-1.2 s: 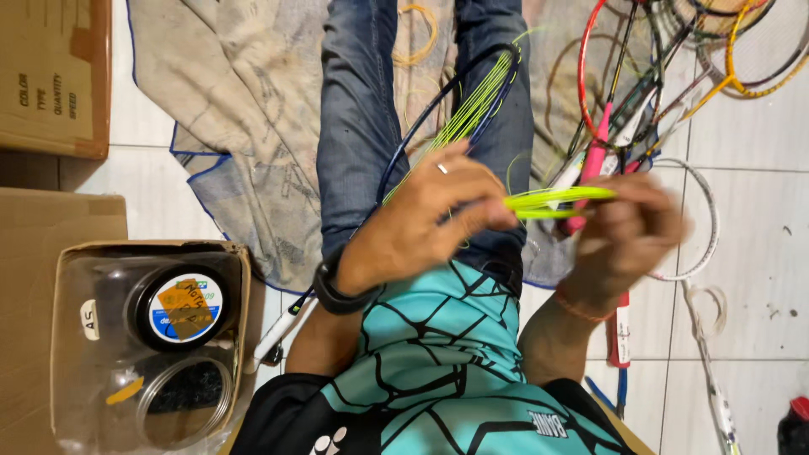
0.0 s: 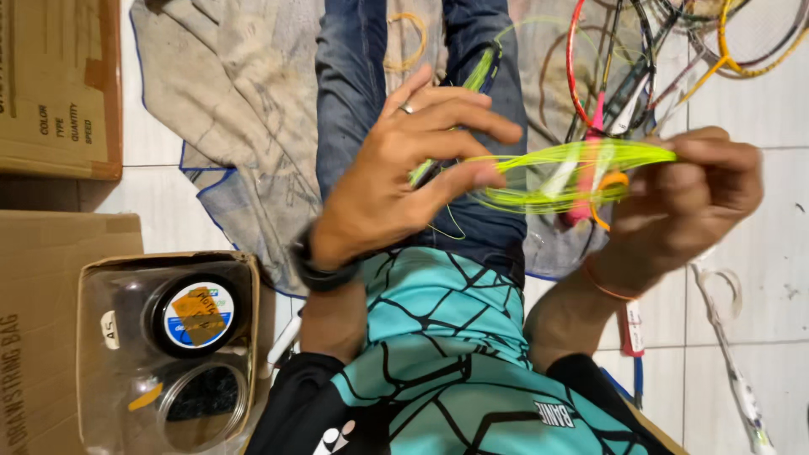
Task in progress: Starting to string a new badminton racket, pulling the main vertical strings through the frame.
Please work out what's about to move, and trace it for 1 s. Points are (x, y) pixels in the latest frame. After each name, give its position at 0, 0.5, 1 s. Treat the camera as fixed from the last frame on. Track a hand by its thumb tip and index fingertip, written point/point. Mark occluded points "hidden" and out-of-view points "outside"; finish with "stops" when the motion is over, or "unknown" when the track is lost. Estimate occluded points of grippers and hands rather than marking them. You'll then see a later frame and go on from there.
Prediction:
coil of neon yellow string: (569, 174) (528, 171) (529, 198)
left hand: (495, 176)/(500, 175) (552, 175)/(551, 156) (569, 223)/(579, 169)
right hand: (681, 161)/(679, 157) (587, 147)/(580, 139) (582, 165)/(582, 152)

